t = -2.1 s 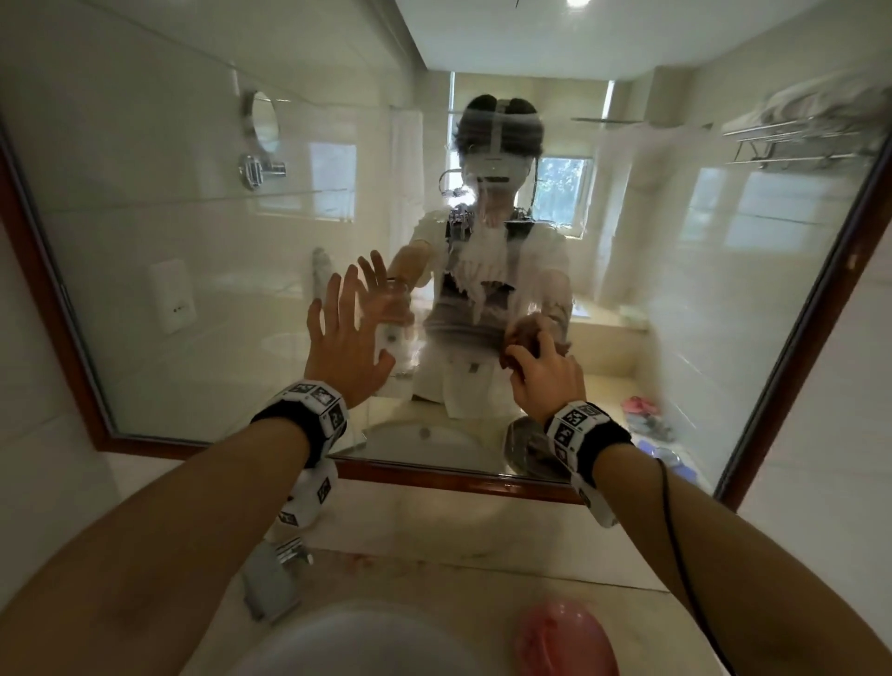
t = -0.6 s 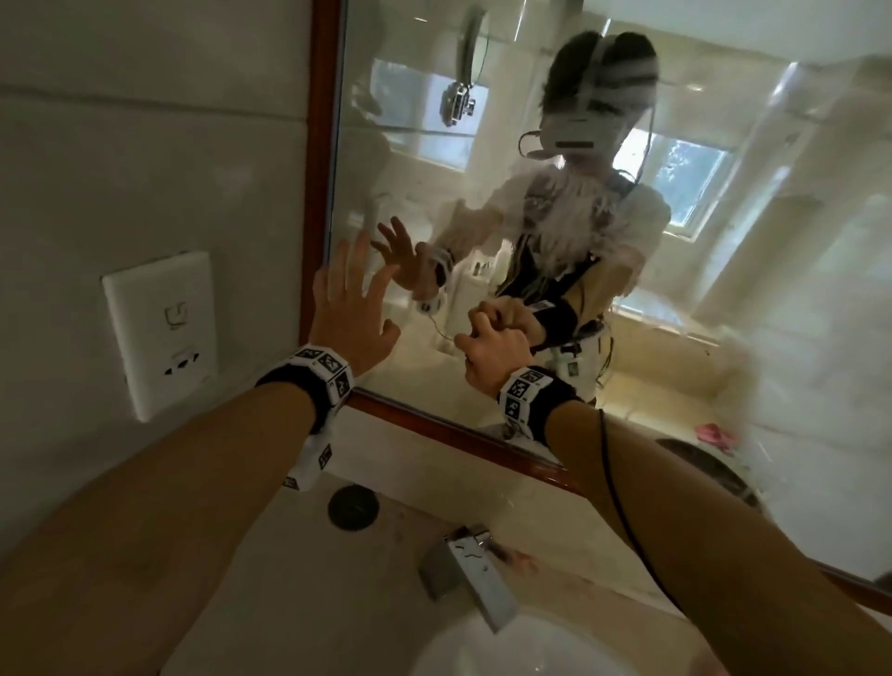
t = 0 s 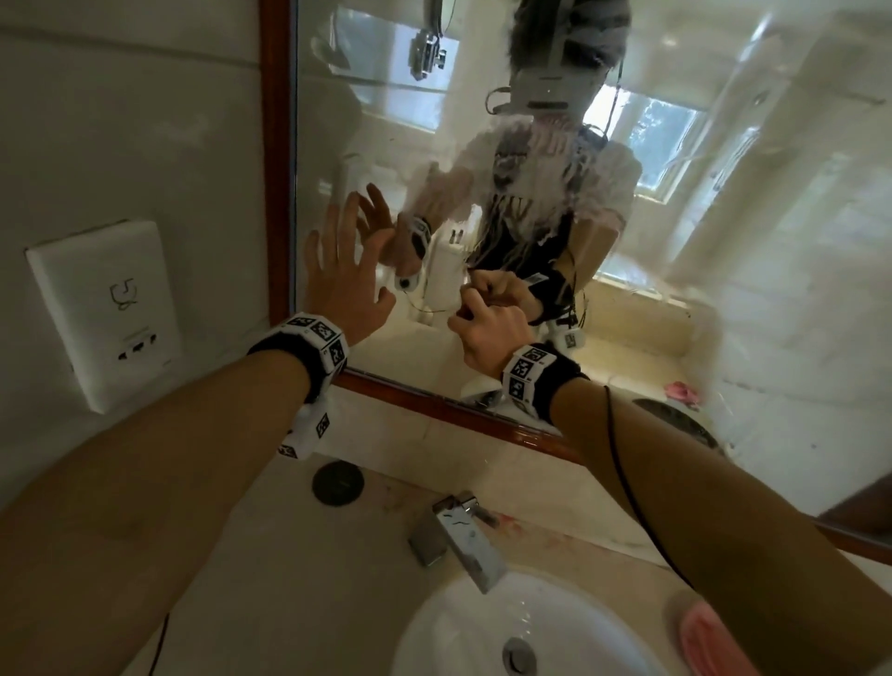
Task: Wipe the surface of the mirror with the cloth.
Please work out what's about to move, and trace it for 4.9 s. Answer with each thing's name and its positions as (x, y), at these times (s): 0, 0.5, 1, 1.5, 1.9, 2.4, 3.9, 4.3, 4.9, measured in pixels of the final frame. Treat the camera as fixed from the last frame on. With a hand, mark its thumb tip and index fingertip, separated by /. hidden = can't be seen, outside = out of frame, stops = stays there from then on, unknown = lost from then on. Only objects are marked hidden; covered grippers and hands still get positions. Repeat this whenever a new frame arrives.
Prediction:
small dark brown cloth: (468, 309) (550, 351) (654, 383) (772, 430) (696, 382) outside outside outside (837, 401)
left hand: (386, 293)/(383, 234) (434, 315)/(436, 252) (497, 339)/(509, 277) (616, 368)/(639, 310) (608, 355)/(631, 293) (712, 371)/(750, 310) (801, 352)/(859, 293) (798, 388)/(850, 334) (699, 394)/(725, 337)
right hand: (475, 357)/(466, 339) (550, 398)/(543, 382) (647, 426)/(640, 409) (752, 443)/(754, 428) (677, 415)/(672, 400) (861, 401)/(859, 391) outside outside (808, 405)/(803, 396)

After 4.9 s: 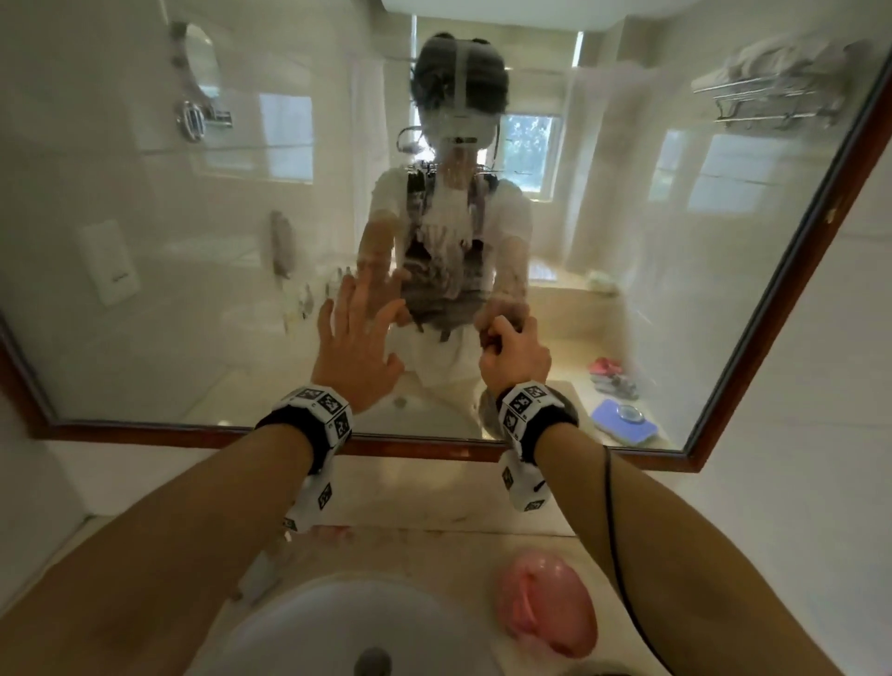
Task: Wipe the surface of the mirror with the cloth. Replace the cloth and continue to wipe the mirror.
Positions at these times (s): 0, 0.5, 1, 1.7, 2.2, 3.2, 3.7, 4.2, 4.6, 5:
small dark brown cloth: (498, 336) (470, 376) (481, 474) (509, 579) (484, 578) (460, 575) (471, 577) stops
left hand: (395, 360)/(394, 305) (367, 379)/(354, 315) (398, 457)/(377, 404) (451, 562)/(432, 506) (404, 533)/(390, 498) (392, 530)/(377, 499) (455, 563)/(441, 522) (582, 634)/(564, 574) outside/(604, 641) outside/(599, 671)
right hand: (490, 345)/(488, 339) (461, 382)/(463, 359) (487, 479)/(485, 455) (512, 572)/(510, 548) (482, 585)/(472, 569) (453, 554)/(478, 530) (482, 583)/(513, 549) outside/(659, 645) outside outside

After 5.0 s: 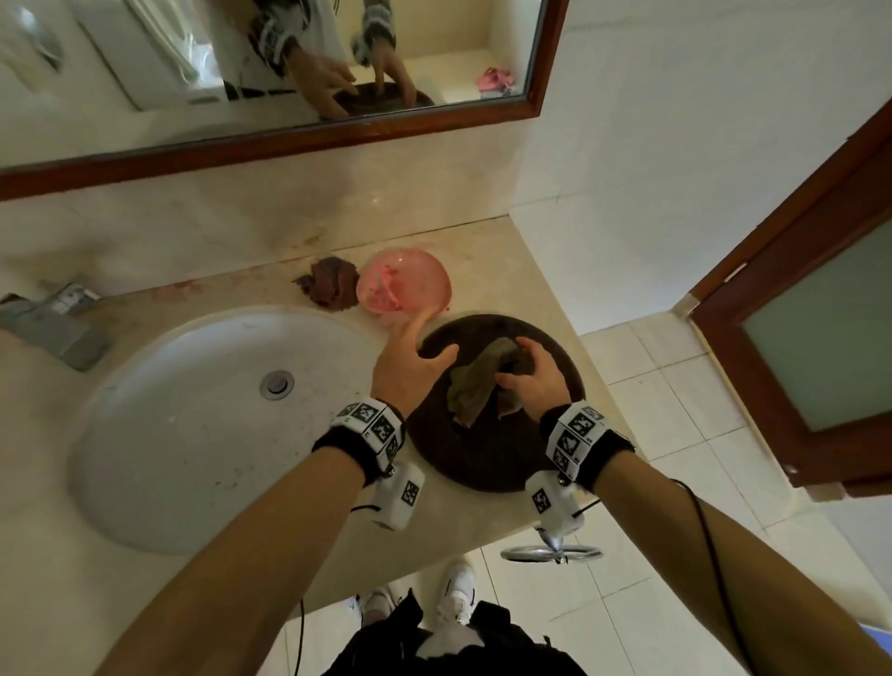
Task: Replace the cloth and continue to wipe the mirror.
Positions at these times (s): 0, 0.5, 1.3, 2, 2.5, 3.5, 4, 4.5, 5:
olive-brown cloth: (484, 381) (479, 384) (514, 296) (495, 287) (456, 264) (436, 261) (436, 263) (466, 248) (481, 243)
left hand: (455, 346)/(439, 308) (448, 335)/(434, 301) (489, 291)/(487, 243) (464, 247)/(475, 240) (410, 213)/(422, 232) (433, 181)/(436, 169) (420, 193)/(425, 158) (456, 209)/(446, 178) (461, 204)/(464, 193)
right hand: (494, 375)/(517, 339) (491, 356)/(492, 351) (514, 251)/(503, 261) (491, 209)/(481, 231) (483, 246)/(492, 251) (485, 180)/(492, 187) (443, 205)/(442, 224) (461, 173)/(465, 198) (487, 159)/(484, 190)

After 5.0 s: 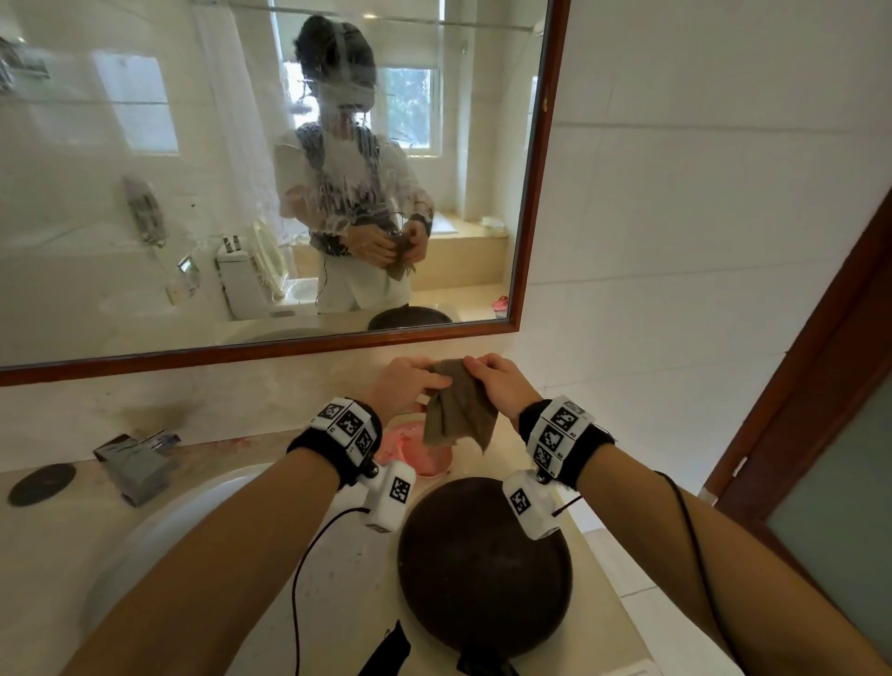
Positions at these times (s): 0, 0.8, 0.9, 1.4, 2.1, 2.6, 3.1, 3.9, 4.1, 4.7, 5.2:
olive-brown cloth: (460, 404) (406, 374) (389, 358) (326, 261) (422, 78) (421, 46) (438, 20) outside outside outside outside
left hand: (448, 380)/(452, 374) (405, 332)/(410, 341) (384, 314)/(391, 324) (316, 219)/(324, 234) (329, 88)/(304, 52) (314, 57)/outside (310, 60)/outside (210, 45)/outside (181, 36)/outside (170, 32)/outside (30, 30)/outside
right hand: (465, 354)/(465, 373) (425, 340)/(420, 354) (403, 327)/(403, 332) (339, 238)/(340, 235) (427, 59)/(454, 56) (404, 41)/(409, 23) (394, 51)/outside (277, 25)/outside (235, 30)/outside (295, 1)/outside (86, 26)/outside

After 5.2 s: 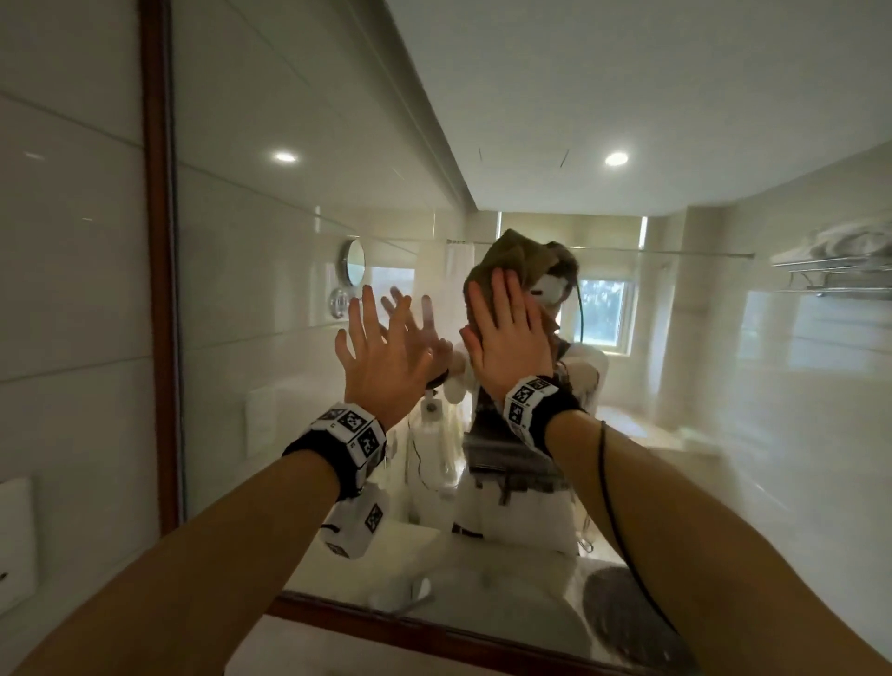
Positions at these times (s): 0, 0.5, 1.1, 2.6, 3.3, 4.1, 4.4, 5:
olive-brown cloth: (510, 276) (518, 308) (570, 268) (410, 253) (295, 324) (303, 301) (269, 344) (275, 336)
left hand: (434, 342)/(398, 296) (421, 356)/(402, 311) (404, 320)/(377, 274) (268, 332)/(247, 295) (231, 352)/(208, 313) (217, 347)/(194, 303) (210, 369)/(185, 325) (214, 374)/(193, 328)
right hand: (464, 328)/(477, 284) (471, 358)/(493, 316) (516, 280)/(555, 248) (366, 281)/(394, 242) (270, 365)/(275, 327) (275, 336)/(284, 290) (254, 388)/(260, 348) (271, 378)/(262, 335)

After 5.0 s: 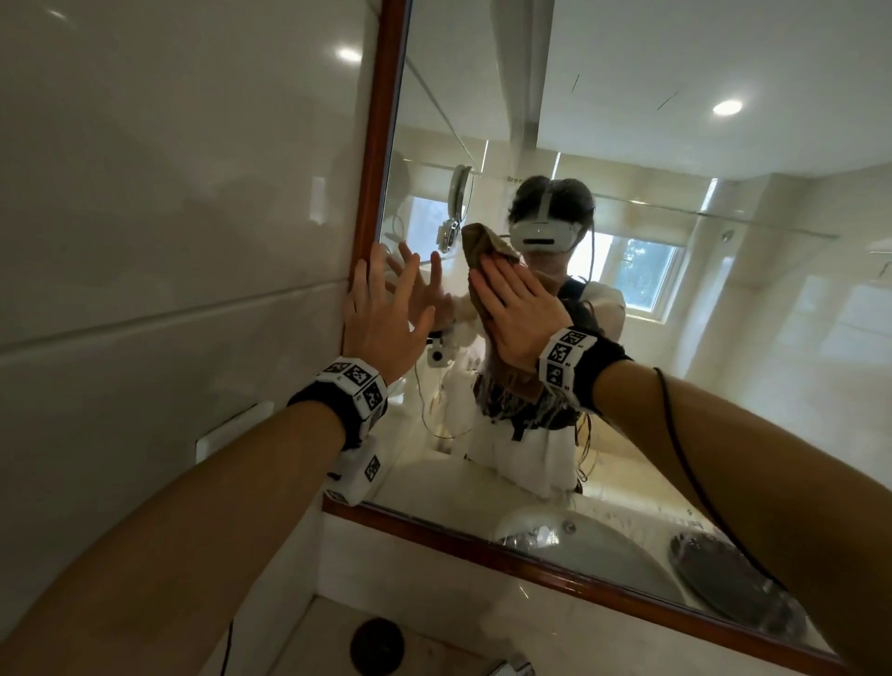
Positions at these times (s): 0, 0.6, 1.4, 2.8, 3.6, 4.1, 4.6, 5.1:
olive-brown cloth: (493, 276) (541, 257) (517, 356) (567, 366) (796, 411) (664, 380) (632, 380) (783, 418)
left hand: (429, 310)/(411, 255) (432, 311)/(418, 257) (442, 333)/(439, 280) (503, 350)/(495, 299) (652, 395)/(650, 342) (612, 377)/(609, 323) (601, 370)/(592, 319) (712, 395)/(700, 343)
right hand: (485, 322)/(477, 272) (518, 277)/(526, 222) (499, 374)/(512, 330) (544, 386)/(558, 341) (757, 428)/(784, 383) (634, 398)/(653, 351) (608, 401)/(619, 352) (752, 438)/(770, 386)

